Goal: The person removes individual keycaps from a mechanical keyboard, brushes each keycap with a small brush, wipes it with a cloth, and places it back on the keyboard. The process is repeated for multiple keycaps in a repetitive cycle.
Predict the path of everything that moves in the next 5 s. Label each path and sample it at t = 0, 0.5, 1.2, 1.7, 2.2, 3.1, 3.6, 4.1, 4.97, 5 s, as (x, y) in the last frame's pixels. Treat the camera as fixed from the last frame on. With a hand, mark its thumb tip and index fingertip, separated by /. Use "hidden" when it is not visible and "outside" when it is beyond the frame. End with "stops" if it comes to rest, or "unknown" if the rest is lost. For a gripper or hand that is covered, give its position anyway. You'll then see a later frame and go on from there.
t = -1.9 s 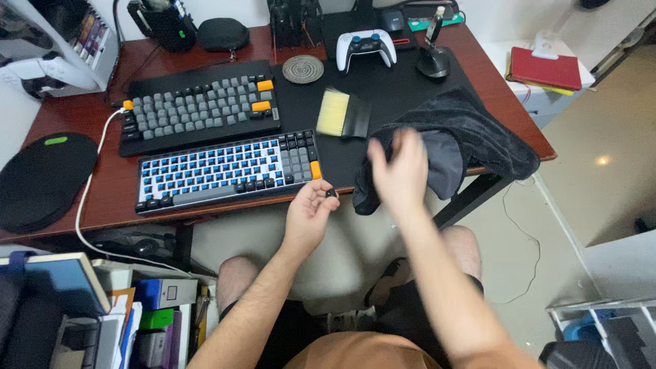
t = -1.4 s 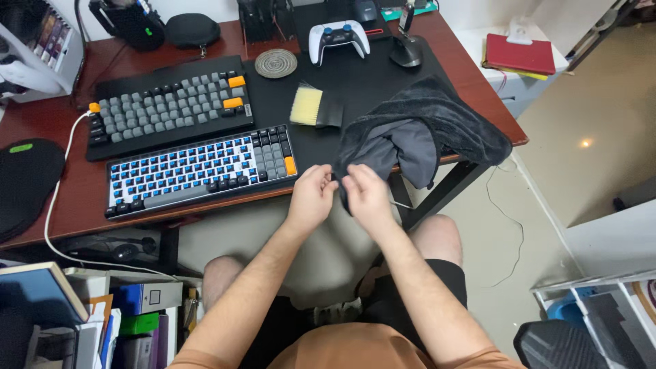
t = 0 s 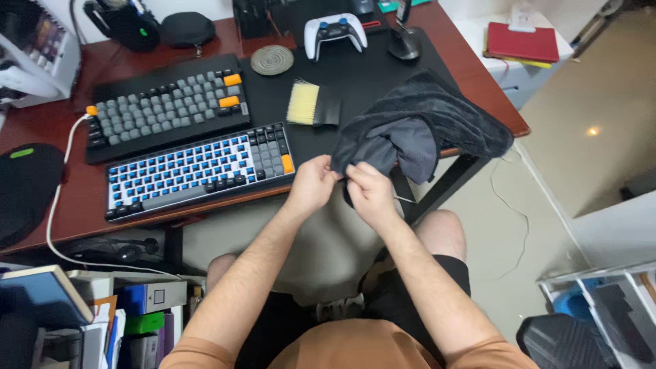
small black keycap: (340, 174) (343, 174) (341, 165) (344, 168) (342, 170) (336, 175) (332, 179) (244, 179) (241, 174) (242, 174)
left hand: (336, 175)/(338, 172) (343, 176)/(333, 150) (343, 175)/(341, 158) (344, 173)/(344, 167) (346, 176)/(345, 166) (342, 176)/(346, 169) (332, 187)/(331, 177) (251, 186)/(246, 177) (246, 183)/(245, 177) (246, 183)/(245, 177)
right hand: (356, 181)/(351, 173) (359, 174)/(357, 163) (363, 180)/(356, 167) (361, 180)/(356, 168) (363, 179)/(356, 170) (356, 181)/(352, 173) (350, 180)/(350, 164) (320, 193)/(334, 183) (283, 164)/(287, 158) (283, 163)/(287, 158)

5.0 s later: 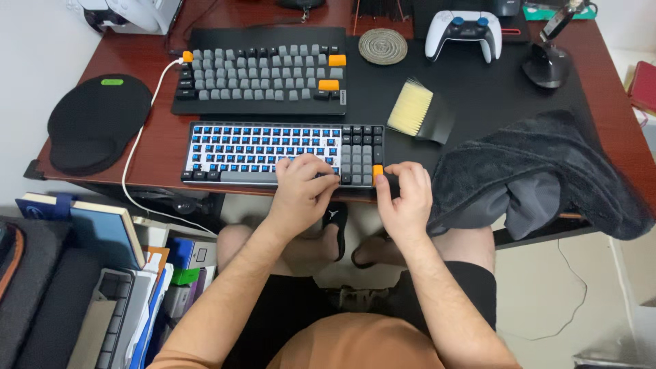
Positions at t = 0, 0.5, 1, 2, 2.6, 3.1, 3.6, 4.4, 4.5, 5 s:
yellow-bristled brush with black handle: (421, 112) (421, 112) (421, 112) (421, 112) (443, 110) (294, 131) (351, 253) (370, 285) (372, 282) (367, 255)
wide black keycap: (186, 94) (186, 94) (186, 94) hidden hidden (247, 148) (316, 210) (333, 281) (333, 279) (344, 218)
left hand: (336, 186)/(338, 181) (336, 189)/(338, 178) (334, 200)/(338, 175) (195, 95)/(193, 83) (194, 95)/(194, 87) (243, 152)/(250, 146) (320, 224)/(327, 212) (332, 288)/(327, 258) (333, 288)/(325, 261) (337, 230)/(343, 215)
right hand: (381, 176)/(388, 171) (382, 176)/(389, 172) (378, 188)/(396, 167) (389, 157)/(412, 134) (426, 121)/(480, 88) (280, 154)/(321, 98) (350, 269)/(386, 233) (373, 298)/(381, 275) (370, 296)/(382, 271) (363, 266)/(396, 246)

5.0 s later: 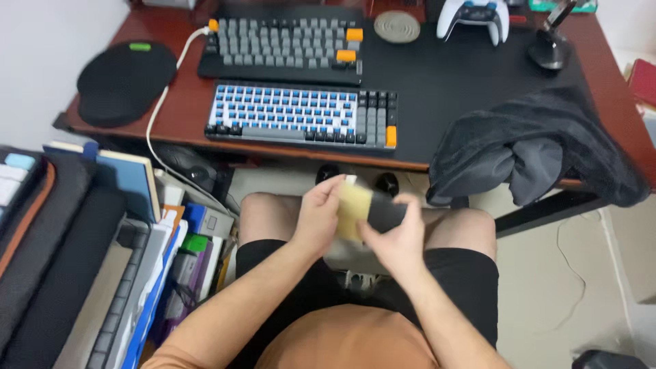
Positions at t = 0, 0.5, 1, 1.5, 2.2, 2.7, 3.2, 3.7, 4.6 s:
yellow-bristled brush with black handle: (369, 212) (387, 209) (401, 182) (441, 144) (438, 92) stops
dark grey cloth: (535, 149) (535, 149) (535, 149) (535, 149) (535, 149) (556, 148) (542, 145) (549, 142) (551, 142)
wide black keycap: (350, 179) (364, 172) (355, 180) (370, 193) (386, 186) (433, 173) (448, 155) hidden hidden
left hand: (342, 189)/(349, 178) (360, 185)/(363, 176) (357, 192)/(360, 183) (364, 204)/(368, 193) (377, 199)/(380, 187) (422, 186)/(426, 170) (437, 162)/(438, 147) (438, 165)/(438, 145) (441, 150)/(438, 143)
right hand: (365, 223)/(397, 204) (381, 211)/(415, 192) (385, 191)/(425, 175) (427, 160)/(471, 150) (459, 152)/(483, 158) (477, 178)/(487, 174) (451, 174)/(454, 163) (465, 176)/(462, 163) (469, 185)/(461, 167)

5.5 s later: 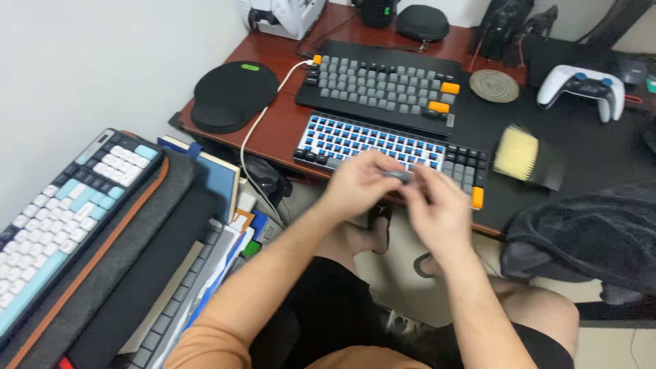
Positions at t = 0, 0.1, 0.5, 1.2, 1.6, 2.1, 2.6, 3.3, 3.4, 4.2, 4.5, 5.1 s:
wide black keycap: (398, 175) (369, 160) (309, 135) (308, 142) (307, 143) (308, 142) (306, 142) (307, 145) stops
left hand: (398, 182)/(399, 169) (367, 165)/(365, 152) (297, 136)/(299, 123) (298, 141)/(301, 135) (295, 142)/(301, 137) (307, 164)/(304, 138) (309, 165)/(304, 140) (309, 164)/(304, 142) (308, 165)/(303, 142) (315, 111)/(311, 94) (316, 100)/(317, 83) (316, 100)/(317, 90)
right hand: (407, 187)/(415, 168) (373, 167)/(376, 153) (315, 141)/(317, 129) (316, 148)/(311, 137) (316, 148)/(312, 141) (316, 148)/(311, 145) (317, 147)/(313, 146) (319, 153)/(312, 149) (323, 151)/(313, 143) (421, 177)/(424, 166) (433, 185)/(437, 175) (514, 149)/(565, 148)

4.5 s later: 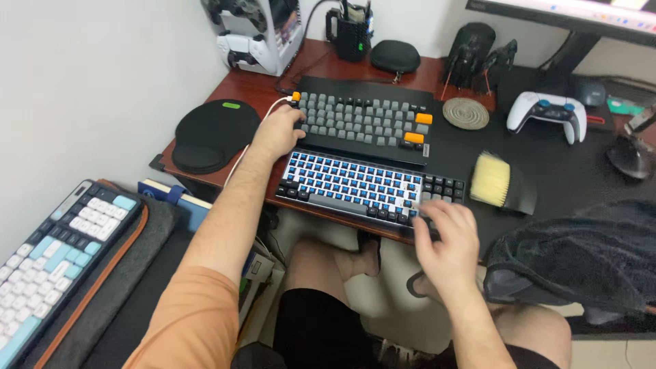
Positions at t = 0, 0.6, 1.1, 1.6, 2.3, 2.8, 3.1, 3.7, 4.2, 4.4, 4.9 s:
yellow-bristled brush with black handle: (503, 182) (498, 185) (541, 195) (474, 262) (455, 287) (470, 285) (500, 267) (486, 296) (511, 276) (462, 306) (469, 313)
small grey keycap: hidden hidden (396, 196) (430, 252) (434, 259) (437, 265) (439, 268) (437, 278) (443, 273) (440, 264) (444, 275)
left hand: (301, 135)/(302, 119) (302, 135)/(302, 125) (393, 199)/(398, 190) (427, 258)/(434, 249) (421, 273)/(431, 251) (431, 267)/(421, 237) (434, 270)/(424, 239) (435, 285)/(434, 241) (438, 278)/(422, 237) (436, 273)/(418, 232) (439, 279)/(421, 228)
right hand: (417, 219)/(421, 209) (494, 177)/(542, 175) (518, 196)/(577, 201) (453, 268)/(493, 270) (456, 301)/(495, 296) (452, 286)/(494, 284) (471, 278)/(510, 275) (484, 307)/(523, 296) (485, 281)/(529, 280) (442, 301)/(481, 291) (451, 309)/(491, 304)

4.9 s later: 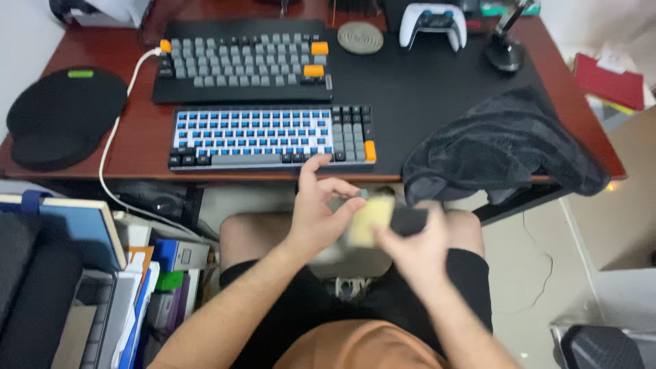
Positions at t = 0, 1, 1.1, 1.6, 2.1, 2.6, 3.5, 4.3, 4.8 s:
yellow-bristled brush with black handle: (388, 220) (401, 85) (396, 94) (398, 89) stops
dark grey cloth: (505, 147) (505, 147) (505, 147) (518, 137) (535, 134) (535, 138) (513, 150) (455, 150) (455, 150)
small grey keycap: (362, 194) (344, 178) (343, 179) (371, 177) (398, 150) (413, 155) (410, 159) (178, 128) (181, 125)
left hand: (358, 199)/(330, 155) (345, 184)/(345, 174) (342, 186)/(345, 176) (375, 185)/(376, 169) (397, 157)/(400, 146) (411, 159)/(415, 149) (409, 169)/(411, 155) (181, 136)/(179, 120) (180, 135)/(174, 121)
right hand: (374, 224)/(407, 206) (390, 82)/(431, 69) (393, 86)/(443, 68) (394, 164)/(400, 171) (411, 174)/(412, 166) (424, 173)/(424, 165) (427, 175)/(426, 166) (202, 135)/(200, 126) (192, 127)/(189, 122)

